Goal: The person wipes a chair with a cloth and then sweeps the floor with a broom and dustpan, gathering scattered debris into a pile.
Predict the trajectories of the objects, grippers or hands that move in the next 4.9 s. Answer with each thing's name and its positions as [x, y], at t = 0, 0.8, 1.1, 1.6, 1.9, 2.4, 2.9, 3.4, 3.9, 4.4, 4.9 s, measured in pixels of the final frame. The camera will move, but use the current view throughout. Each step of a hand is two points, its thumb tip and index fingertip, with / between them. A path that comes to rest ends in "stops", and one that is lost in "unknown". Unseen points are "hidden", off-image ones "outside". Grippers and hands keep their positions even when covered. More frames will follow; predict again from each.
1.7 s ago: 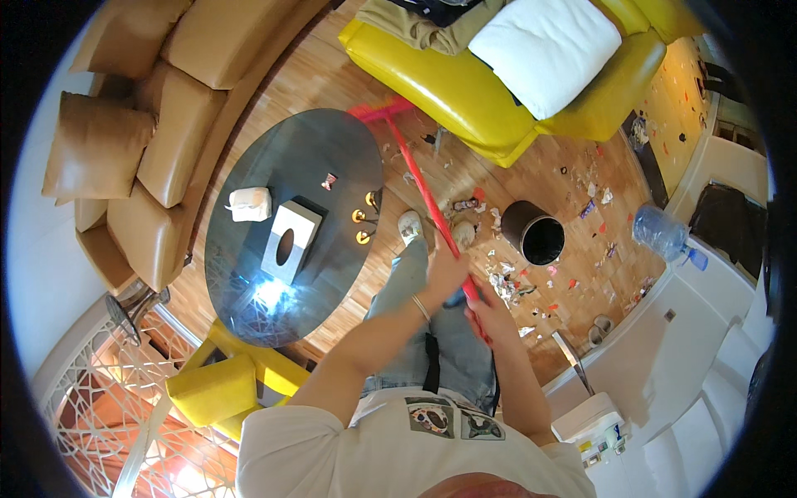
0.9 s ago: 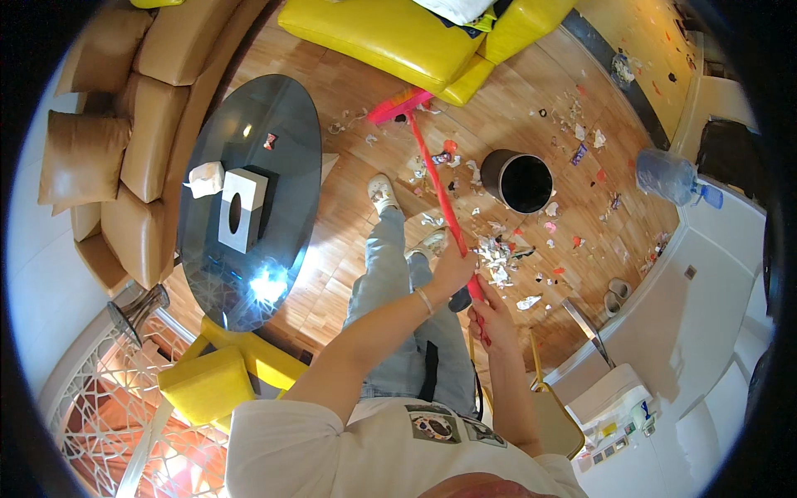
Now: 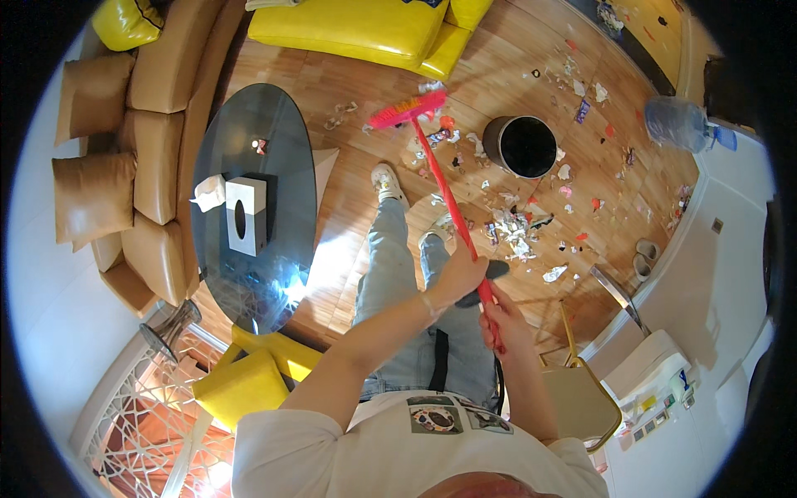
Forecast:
red broom with pink head: [448, 199] [377, 185] [458, 223] [467, 198] [479, 250] [468, 210] [481, 257] [469, 289] [368, 258] [405, 292] [509, 325]
dark gray cloth: [483, 280] [379, 214] [491, 286] [453, 228] [482, 300] [452, 225] [474, 326] [475, 352] [369, 267] [427, 332] [501, 339]
left hand: [482, 257]/[453, 230] [400, 210]/[396, 212] [491, 280]/[477, 275] [476, 242]/[461, 231] [482, 299]/[474, 287] [474, 256]/[459, 246] [494, 301]/[478, 286] [484, 323]/[475, 317] [396, 275]/[396, 280] [425, 304]/[422, 306] [518, 321]/[515, 324]
right hand: [486, 303]/[487, 283] [419, 249]/[412, 233] [501, 330]/[500, 313] [478, 296]/[478, 278] [488, 352]/[489, 333] [482, 327]/[487, 306] [495, 372]/[502, 348] [476, 400]/[487, 374] [394, 346]/[398, 320] [411, 392]/[424, 370] [519, 389]/[521, 381]

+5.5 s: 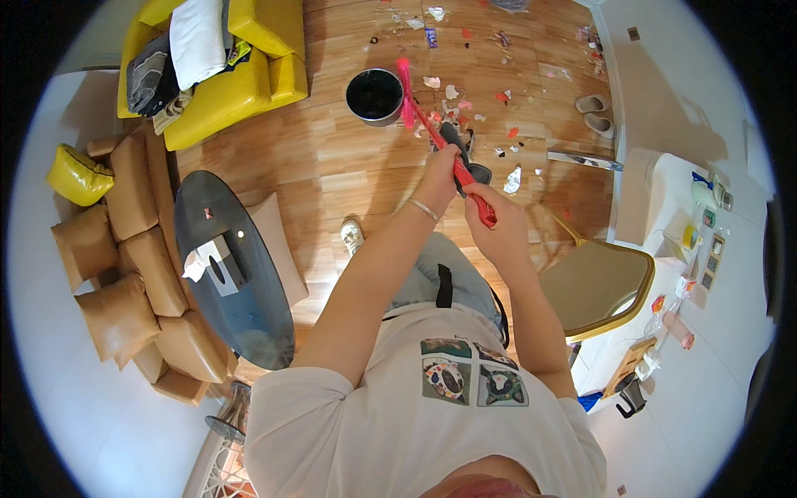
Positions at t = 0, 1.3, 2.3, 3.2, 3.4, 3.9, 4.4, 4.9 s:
red broom with pink head: [438, 139] [397, 132] [372, 49] [375, 1] outside outside outside outside
dark gray cloth: [463, 162] [436, 181] [393, 98] [381, 32] [451, 26] outside outside outside
black round trash bin: [376, 97] [310, 121] stops
left hand: [456, 149]/[458, 149] [432, 143]/[433, 149] [397, 70]/[398, 75] [398, 27]/[397, 29] [454, 15]/[453, 19] outside outside outside
right hand: [469, 202]/[470, 190] [463, 167]/[464, 159] [408, 60]/[411, 57] outside outside outside outside outside

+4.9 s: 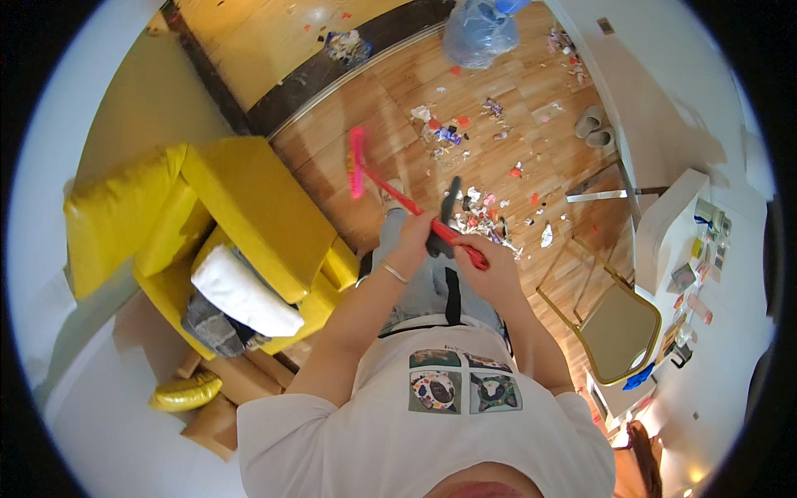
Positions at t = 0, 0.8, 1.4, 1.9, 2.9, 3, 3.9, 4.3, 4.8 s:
red broom with pink head: [403, 199] [466, 271] [498, 247] [434, 185] [436, 89] [429, 74] [503, 98] [496, 96] [460, 106]
dark gray cloth: [443, 228] [505, 274] [508, 251] [465, 226] [438, 139] [412, 126] [478, 142] [476, 117] [447, 57]
left hand: [437, 207]/[436, 213] [482, 269]/[483, 273] [508, 248]/[507, 250] [461, 204]/[458, 212] [441, 125]/[437, 130] [441, 108]/[437, 114] [491, 136]/[488, 138] [474, 121]/[470, 121] [431, 83]/[420, 90]
right hand: [461, 251]/[461, 240] [506, 331]/[503, 321] [528, 297]/[527, 287] [493, 281]/[490, 256] [438, 126]/[437, 124] [447, 111]/[439, 105] [508, 137]/[500, 130] [484, 104]/[474, 102] [441, 103]/[439, 99]

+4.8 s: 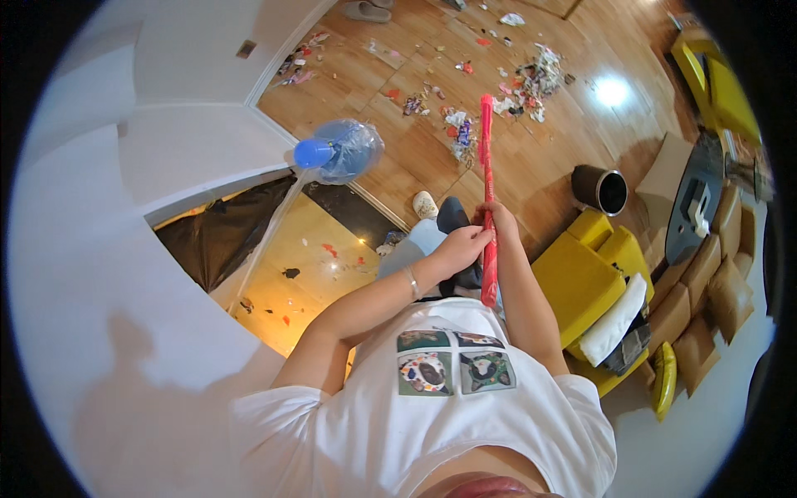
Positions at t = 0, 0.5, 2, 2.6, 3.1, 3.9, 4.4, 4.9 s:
red broom with pink head: [488, 193] [498, 189] [565, 101] [615, 73] [637, 66] [591, 23] [567, 11] outside
dark gray cloth: [453, 222] [471, 225] [574, 105] [606, 73] [623, 65] [615, 22] [574, 13] [574, 12]
paper and wrapper debris: [533, 81] [533, 81] [533, 81] [533, 81] [533, 81] [491, 60] [470, 68] [470, 68]
left hand: [491, 237]/[492, 237] [478, 207]/[479, 200] [596, 125]/[591, 119] [642, 108]/[637, 98] [655, 84]/[650, 77] [641, 44]/[636, 36] [599, 26]/[590, 17] [602, 20]/[597, 12]
right hand: [483, 204]/[480, 206] [463, 187]/[464, 185] [527, 118]/[526, 120] [596, 90]/[594, 88] [625, 83]/[624, 84] [576, 52]/[570, 50] [556, 30]/[557, 29] [553, 11]/[549, 7]

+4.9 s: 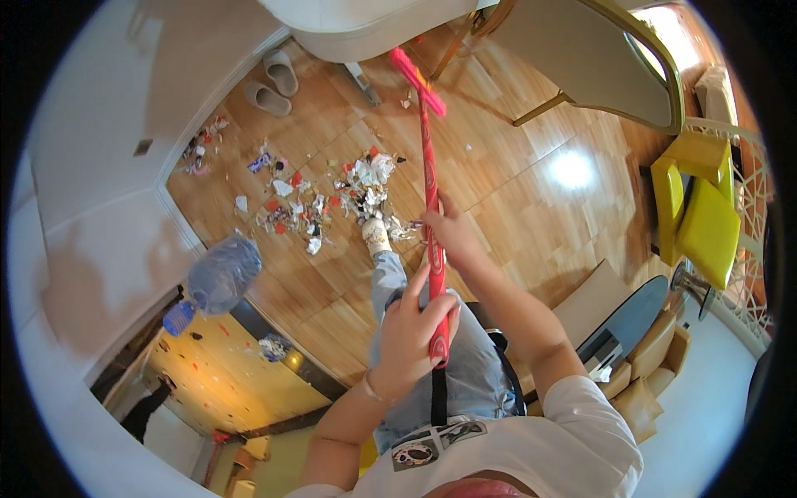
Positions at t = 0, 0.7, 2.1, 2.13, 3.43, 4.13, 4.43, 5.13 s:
red broom with pink head: [431, 193] [419, 110] [423, 203] [425, 204] [450, 185] [384, 274] [461, 317] [347, 354]
dark gray cloth: [401, 301] [407, 231] [389, 294] [390, 299] [384, 221] [286, 330] [403, 366] [316, 434]
paper and wrapper debris: [364, 189] [364, 189] [364, 189] [364, 189] [364, 189] [364, 189] [364, 189] [303, 206]
left hand: [456, 310]/[453, 299] [429, 217]/[408, 178] [454, 335]/[435, 309] [457, 341]/[437, 314] [433, 252]/[431, 239] [359, 404]/[356, 387] [437, 396]/[434, 386] [357, 455]/[356, 450]
right hand: [423, 216]/[436, 188] [417, 123]/[419, 114] [430, 248]/[438, 228] [434, 252]/[442, 233] [445, 192]/[448, 193] [374, 274]/[382, 262] [441, 302]/[445, 305] [340, 327]/[342, 321]

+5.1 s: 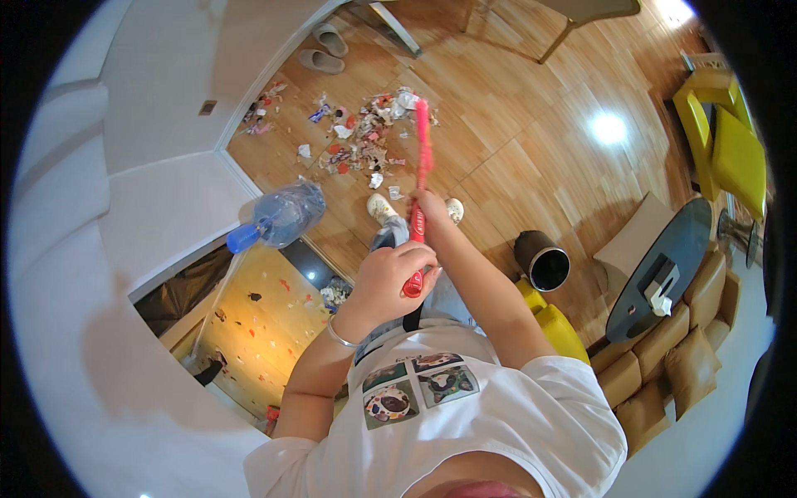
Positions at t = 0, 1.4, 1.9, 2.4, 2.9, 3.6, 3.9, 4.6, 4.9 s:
red broom with pink head: [421, 187] [268, 179] [388, 117] [273, 137] [307, 94] [235, 119] [228, 120] [210, 112] [219, 100]
dark gray cloth: [390, 239] [221, 217] [311, 155] [216, 172] [258, 127] [180, 160] [172, 170] [169, 174] [189, 137]
paper and wrapper debris: [367, 131] [327, 121] [327, 121] [284, 129] [288, 134] stops
left hand: [434, 272]/[433, 261] [242, 245]/[238, 239] [344, 157]/[346, 152] [260, 159]/[257, 157] [275, 137]/[270, 131] [207, 149]/[205, 143] [194, 160]/[192, 154] [187, 145]/[186, 140] [196, 123]/[196, 120]
right hand: [411, 193]/[412, 190] [294, 182]/[294, 186] [397, 142]/[397, 142] [285, 156]/[285, 157] [326, 116]/[328, 118] [261, 136]/[263, 136] [256, 135]/[259, 134] [243, 122]/[246, 120] [251, 110]/[252, 109]

